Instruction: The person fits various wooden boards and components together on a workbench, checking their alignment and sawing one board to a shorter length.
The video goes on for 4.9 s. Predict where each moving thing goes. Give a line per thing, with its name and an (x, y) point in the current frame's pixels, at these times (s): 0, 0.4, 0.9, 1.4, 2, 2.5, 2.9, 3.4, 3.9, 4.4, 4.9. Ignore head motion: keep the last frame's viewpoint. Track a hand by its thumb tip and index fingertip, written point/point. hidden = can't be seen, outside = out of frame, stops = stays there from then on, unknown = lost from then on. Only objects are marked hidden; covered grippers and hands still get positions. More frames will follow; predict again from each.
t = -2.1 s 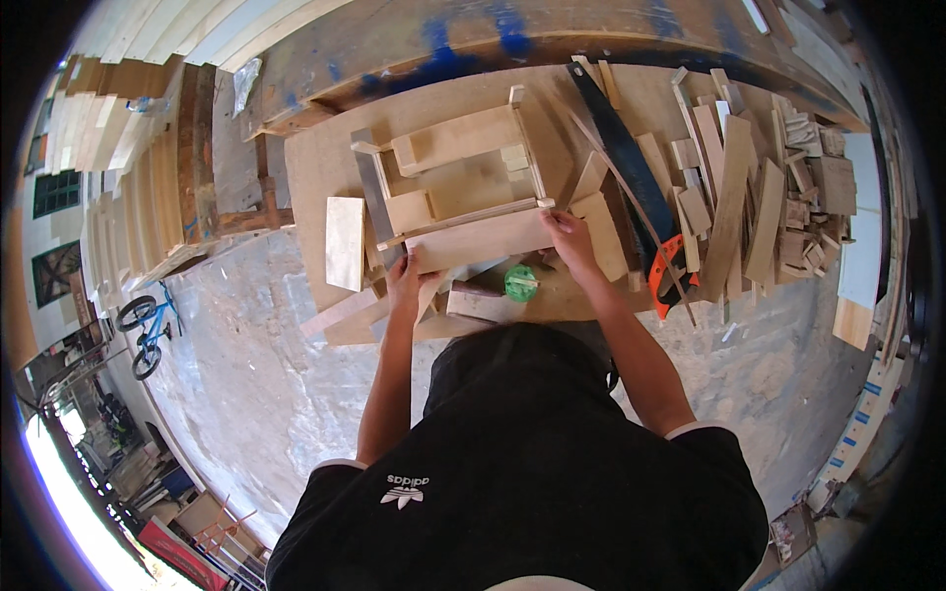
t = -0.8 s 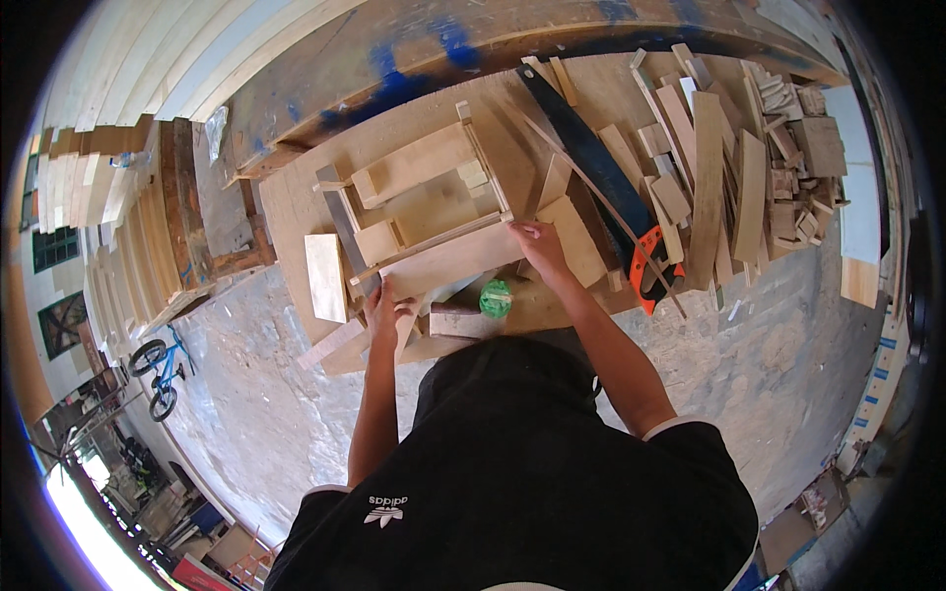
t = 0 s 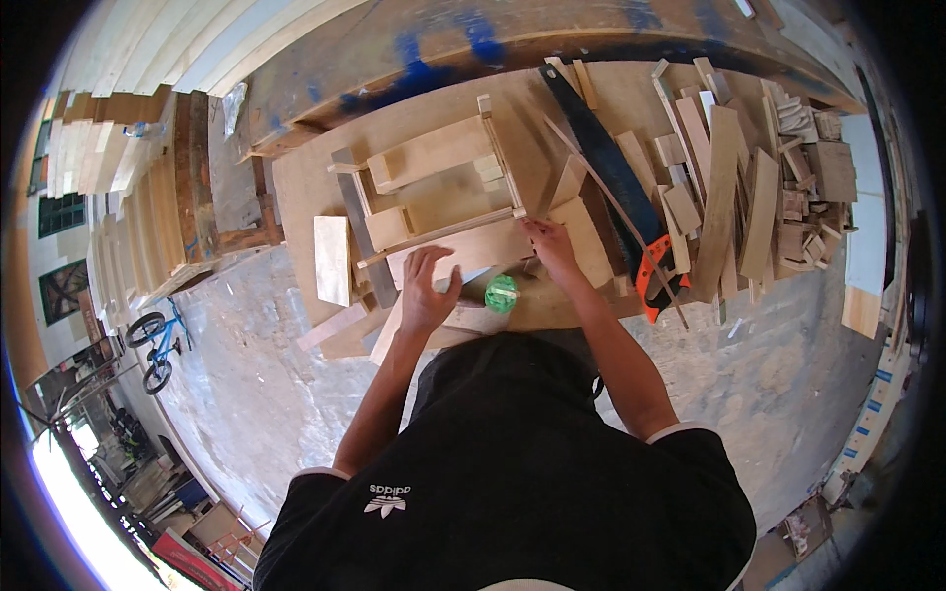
pale flat wooden board: (461, 251) (456, 255) (457, 255) (457, 254) (458, 255) (458, 253) (458, 254) (464, 263) (474, 273) (515, 292) (538, 339)
hand saw with orange and black handle: (616, 182) (616, 182) (616, 182) (616, 182) (616, 182) (616, 182) (616, 182) (616, 182) (616, 182) (615, 185) (648, 222)
long thin wooden stick: (624, 214) (624, 214) (624, 214) (624, 214) (624, 214) (624, 214) (624, 214) (624, 214) (624, 214) (608, 196) (629, 193)
left hand: (455, 271)/(448, 253) (508, 264)/(504, 219) (505, 262)/(508, 217) (505, 263)/(505, 217) (504, 262)/(503, 219) (504, 262)/(504, 216) (504, 262)/(505, 217) (512, 277)/(520, 232) (540, 298)/(563, 254) (572, 327)/(613, 289) (584, 366)/(628, 340)
right hand: (522, 221)/(517, 225) (523, 221)/(516, 224) (521, 221)/(516, 222) (521, 222)/(516, 224) (521, 222)/(516, 223) (521, 221)/(516, 222) (520, 219)/(516, 220) (536, 235)/(528, 236) (652, 274)/(646, 271) (655, 279)/(664, 281) (697, 305)/(694, 305)

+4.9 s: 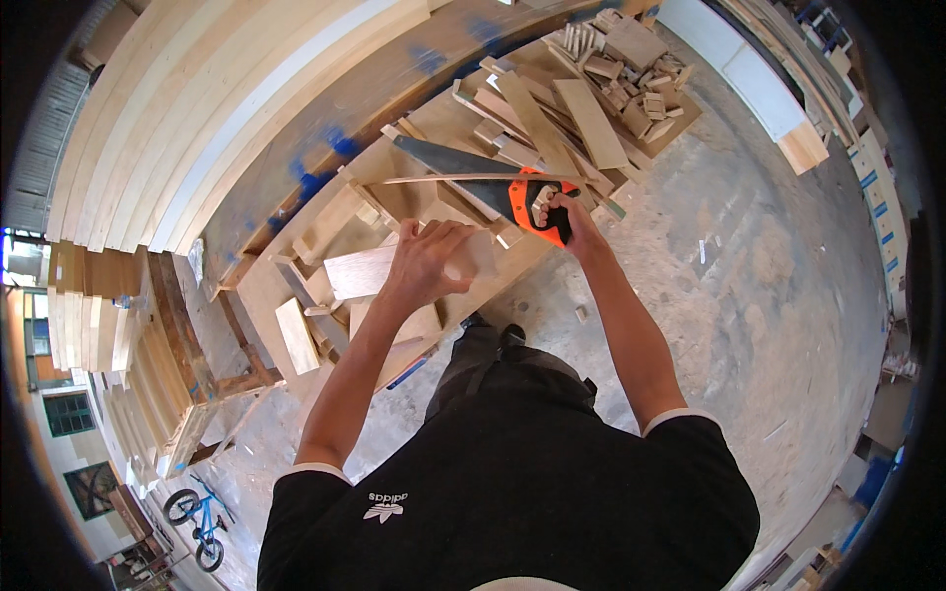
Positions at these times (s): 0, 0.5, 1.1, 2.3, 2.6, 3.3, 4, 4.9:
pale flat wooden board: (406, 266) (433, 266) (442, 265) (515, 305) (511, 303) (488, 268) (479, 259) (482, 261)
hand saw with orange and black handle: (491, 182) (544, 191) (604, 192) (648, 347) (612, 369) (535, 321) (533, 305) (532, 303)
long thin wooden stick: (473, 176) (473, 158) (454, 146) (485, 138) stops
left hand: (464, 278)/(472, 232) (489, 283)/(501, 241) (499, 281)/(513, 236) (528, 351)/(562, 333) (522, 345)/(555, 330) (493, 307)/(526, 293) (518, 291)/(523, 282) (522, 286)/(515, 279)
right hand: (552, 199)/(552, 202) (610, 204)/(610, 198) (653, 234)/(653, 228) (646, 435)/(656, 421) (600, 416)/(606, 412) (525, 318)/(532, 323) (515, 299)/(524, 307) (517, 298)/(525, 308)

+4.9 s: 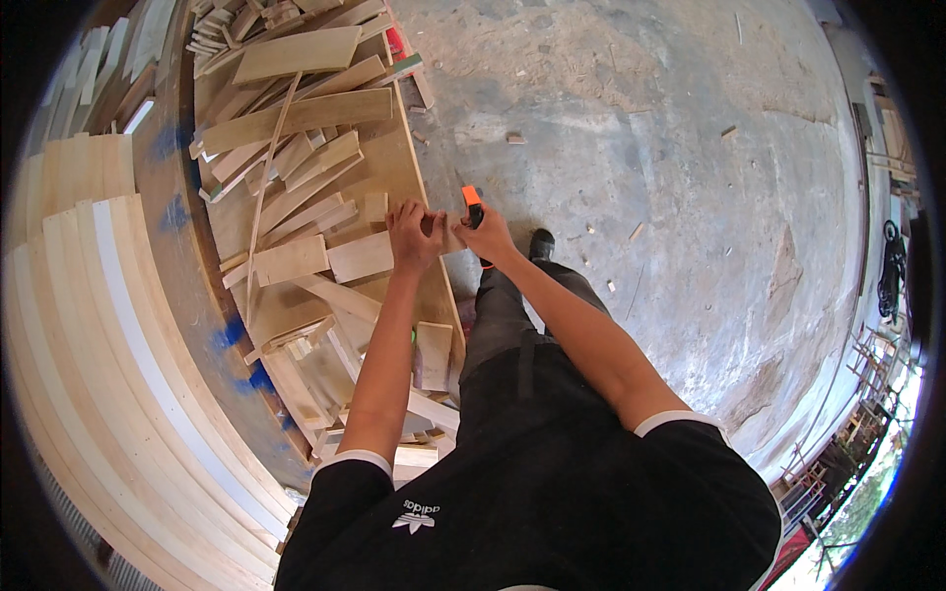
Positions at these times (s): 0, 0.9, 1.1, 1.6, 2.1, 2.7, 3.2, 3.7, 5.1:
hand saw with orange and black handle: (471, 202) (492, 245) (474, 261) (453, 263) (452, 270) (451, 270) (452, 268) (447, 262) (437, 268)
right hand: (454, 226)/(470, 222) (482, 301)/(491, 309) (466, 318)/(472, 323) (445, 328)/(457, 329) (444, 336)/(455, 335) (440, 338)/(450, 340) (440, 343)/(451, 343) (437, 343)/(447, 340) (428, 345)/(439, 342)

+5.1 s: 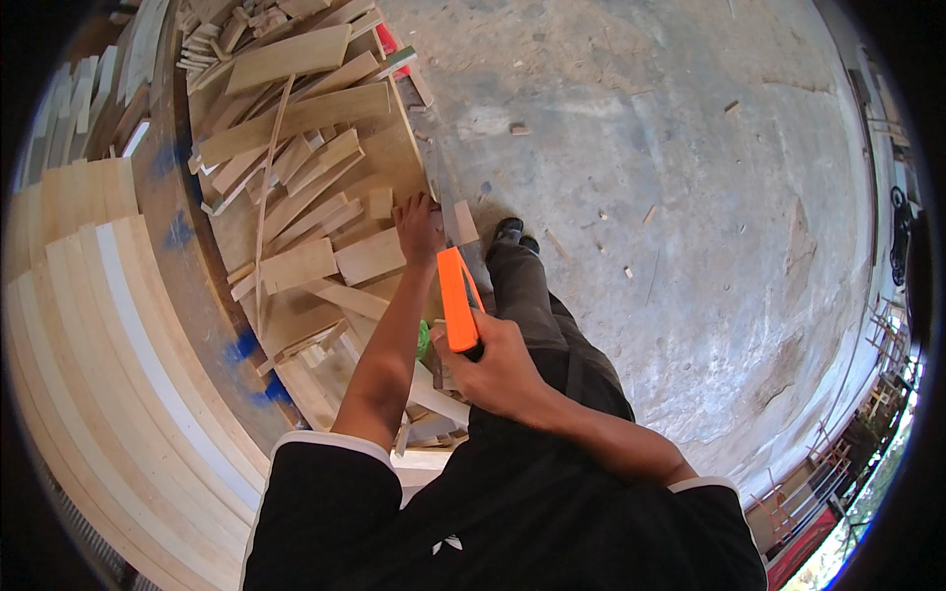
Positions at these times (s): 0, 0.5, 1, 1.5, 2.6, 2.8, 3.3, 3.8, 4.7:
hand saw with orange and black handle: (448, 257) (456, 258) (461, 239) (454, 235) (448, 227) (456, 227) (452, 235) (462, 241) (456, 193)
right hand: (443, 340)/(455, 336) (453, 340)/(459, 333) (449, 300)/(464, 311) (442, 301)/(454, 305) (437, 286)/(449, 290) (444, 294)/(454, 297) (443, 304)/(456, 312) (451, 305)/(459, 305) (416, 159)/(431, 170)

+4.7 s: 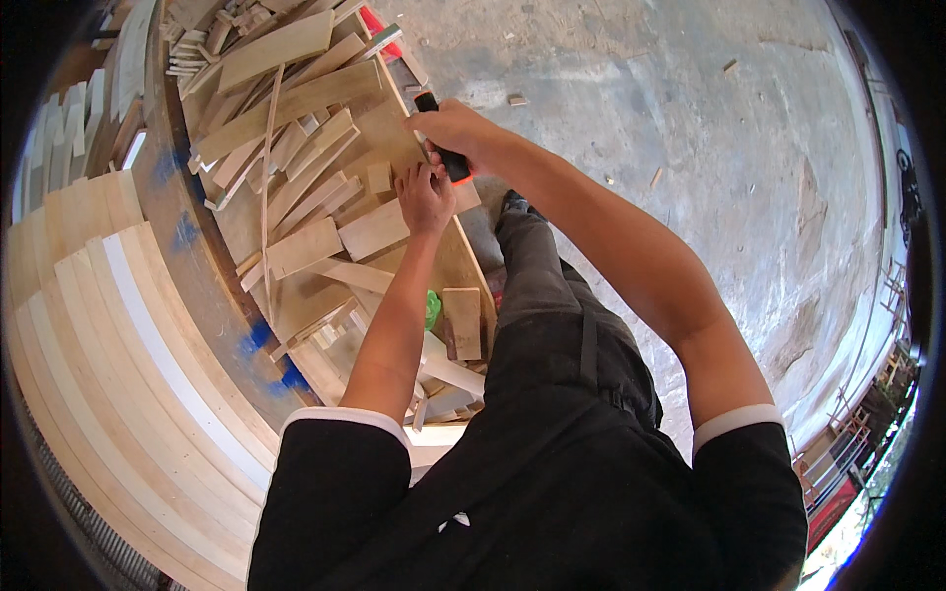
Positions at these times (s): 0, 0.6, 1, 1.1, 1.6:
hand saw with orange and black handle: (449, 157) (428, 163) (436, 156) (442, 168) (450, 192)
right hand: (406, 127)/(423, 138) (394, 138)/(405, 148) (405, 135)/(419, 139) (412, 147)/(428, 147) (424, 164)/(430, 157)

